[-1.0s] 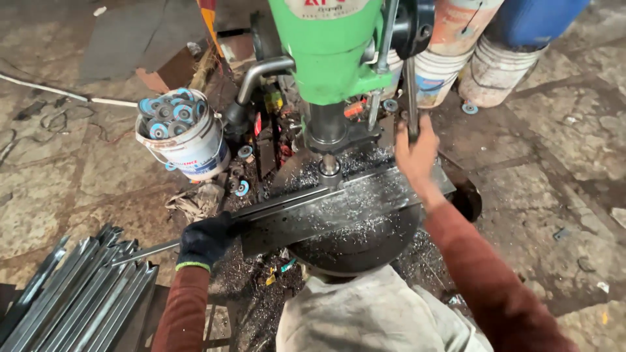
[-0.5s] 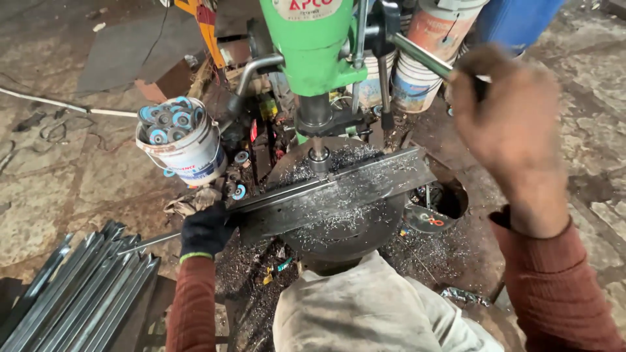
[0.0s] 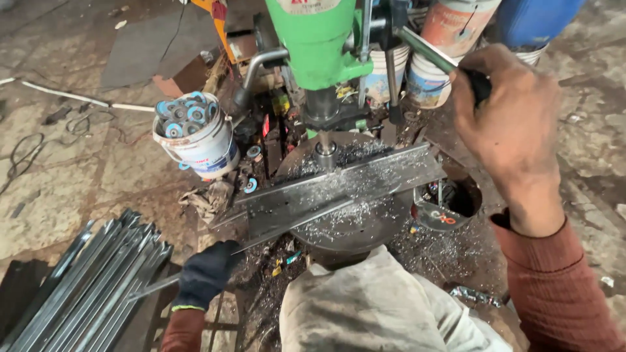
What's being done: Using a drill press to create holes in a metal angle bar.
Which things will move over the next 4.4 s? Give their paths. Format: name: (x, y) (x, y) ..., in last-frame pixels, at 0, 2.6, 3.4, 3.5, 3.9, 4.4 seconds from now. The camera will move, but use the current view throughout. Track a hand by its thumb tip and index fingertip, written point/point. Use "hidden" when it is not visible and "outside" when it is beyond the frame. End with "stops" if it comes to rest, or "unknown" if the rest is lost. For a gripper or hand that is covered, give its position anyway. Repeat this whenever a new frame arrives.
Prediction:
metal angle bar: (241, 248) (194, 313) (226, 221) (224, 219) (234, 213) (237, 212)
left hand: (242, 254)/(236, 248) (196, 339)/(193, 321) (246, 222)/(241, 216) (246, 219)/(236, 214) (251, 214)/(223, 191) (254, 218)/(242, 205)

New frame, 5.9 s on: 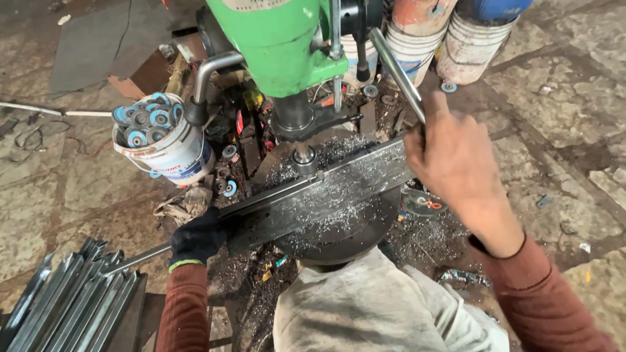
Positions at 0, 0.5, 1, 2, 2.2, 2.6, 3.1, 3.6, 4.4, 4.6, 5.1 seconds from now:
metal angle bar: (215, 222) (216, 220) (216, 218) (211, 216) (211, 221) (211, 219) (210, 219) (208, 220) (212, 229) (218, 230) (256, 203)
drill press feed handle: (399, 75) (398, 79) (396, 81) (377, 79) (374, 77) (378, 75) (372, 70) (382, 91) (405, 51) stops
left hand: (229, 229)/(216, 212) (225, 230)/(216, 210) (228, 227)/(217, 207) (232, 224)/(217, 212) (240, 224)/(221, 216) (237, 220)/(222, 213) (238, 220)/(221, 215) (229, 222)/(217, 216) (207, 244)/(200, 228) (204, 248)/(207, 230) (232, 231)/(206, 213)
right hand: (418, 125)/(435, 98) (411, 130)/(416, 131) (405, 134)/(412, 132) (371, 111)/(377, 112) (367, 102)/(371, 103) (368, 96)/(372, 96) (360, 81)/(364, 80) (380, 127)/(393, 132) (427, 74)/(441, 68) stops

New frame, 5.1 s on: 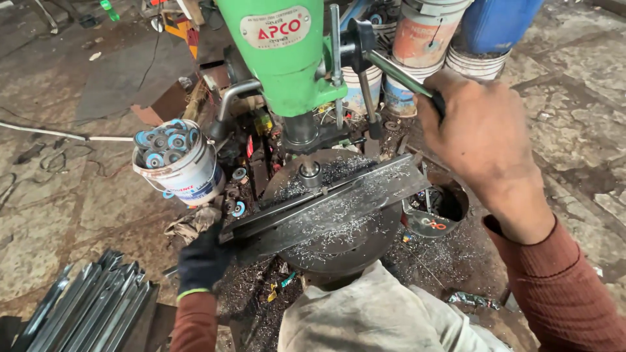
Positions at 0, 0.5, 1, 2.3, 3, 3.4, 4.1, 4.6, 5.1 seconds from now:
drill press feed handle: (403, 77) (402, 78) (401, 76) (396, 99) (398, 106) (400, 109) (387, 117) (378, 108) (380, 106)
left hand: (243, 244)/(219, 227) (243, 237)/(227, 233) stops
right hand: (420, 97)/(431, 89) (421, 100)/(430, 93) (431, 94)/(452, 100) (414, 140)/(423, 116) (412, 151)/(422, 144) (417, 158)/(422, 150) (388, 154)/(394, 152) (371, 127)/(377, 132) (372, 124)/(374, 124)

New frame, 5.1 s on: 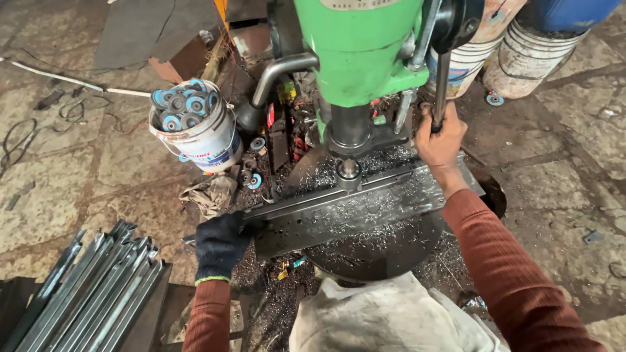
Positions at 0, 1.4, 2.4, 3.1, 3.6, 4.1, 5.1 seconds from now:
metal angle bar: (298, 202) (312, 196) (342, 191) (344, 191) stops
drill press feed handle: (441, 88) (529, 71) (531, 75) (527, 75) (524, 68) (521, 65) (504, 80)
left hand: (261, 225)/(247, 219) (236, 236)/(224, 231) (279, 226)/(231, 193) (260, 222)/(251, 195) (262, 222)/(251, 201) (265, 221)/(254, 201) (260, 220)/(252, 198)
right hand: (427, 109)/(429, 109) (559, 108)/(569, 94) (552, 120)/(566, 102) (545, 120)/(561, 101) (548, 114)/(568, 111) (570, 97)/(592, 106) (531, 142)/(557, 123)

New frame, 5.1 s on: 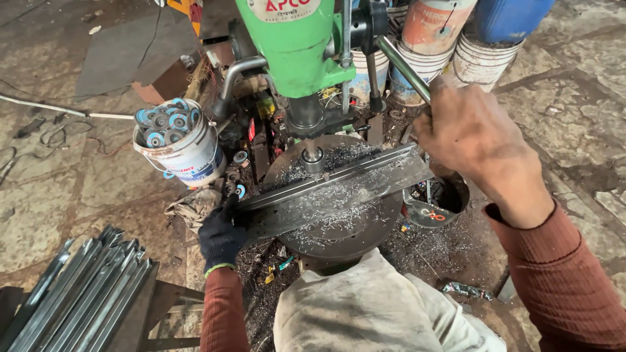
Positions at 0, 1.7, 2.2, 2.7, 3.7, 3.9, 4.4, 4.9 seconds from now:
metal angle bar: (319, 181) (324, 181) (343, 177) (337, 183) (328, 184) stops
drill press feed handle: (405, 70) (417, 90) (424, 96) (432, 102) (397, 97) (395, 95) stops
left hand: (243, 214)/(236, 194) (259, 214)/(240, 198) (255, 211)/(251, 195) (264, 213)/(249, 199) (251, 220)/(245, 201) (249, 221)/(243, 200) (252, 216)/(242, 199) (254, 217)/(241, 200)
right hand: (431, 114)/(445, 98) (428, 136)/(441, 113) unknown

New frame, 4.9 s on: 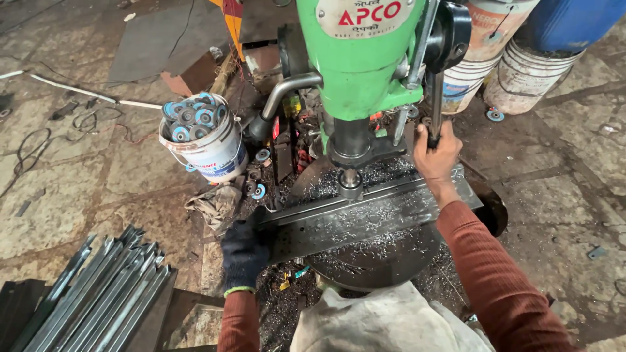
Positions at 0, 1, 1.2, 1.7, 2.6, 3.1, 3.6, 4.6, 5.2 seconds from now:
metal angle bar: (350, 198) (349, 192) (354, 197) (355, 211) (362, 195) (359, 195) (368, 193) stops
drill press feed handle: (435, 108) (446, 113) (484, 106) (504, 92) (502, 99) (497, 101) (493, 96) (479, 99) (476, 106)
left hand: (273, 227)/(261, 208) (279, 225)/(255, 202) (284, 228)/(243, 194) (267, 244)/(258, 226) (309, 217)/(292, 207) (304, 215)/(291, 211) (318, 213)/(304, 200) (320, 215)/(307, 207) (319, 215)/(308, 204)
right hand: (422, 123)/(432, 133) (443, 152)/(455, 158) (505, 144)/(511, 136) (530, 127)/(525, 115) (524, 140)/(523, 130) (524, 143)/(522, 121) (531, 136)/(531, 133) (511, 156)/(526, 149) (516, 161)/(521, 155)

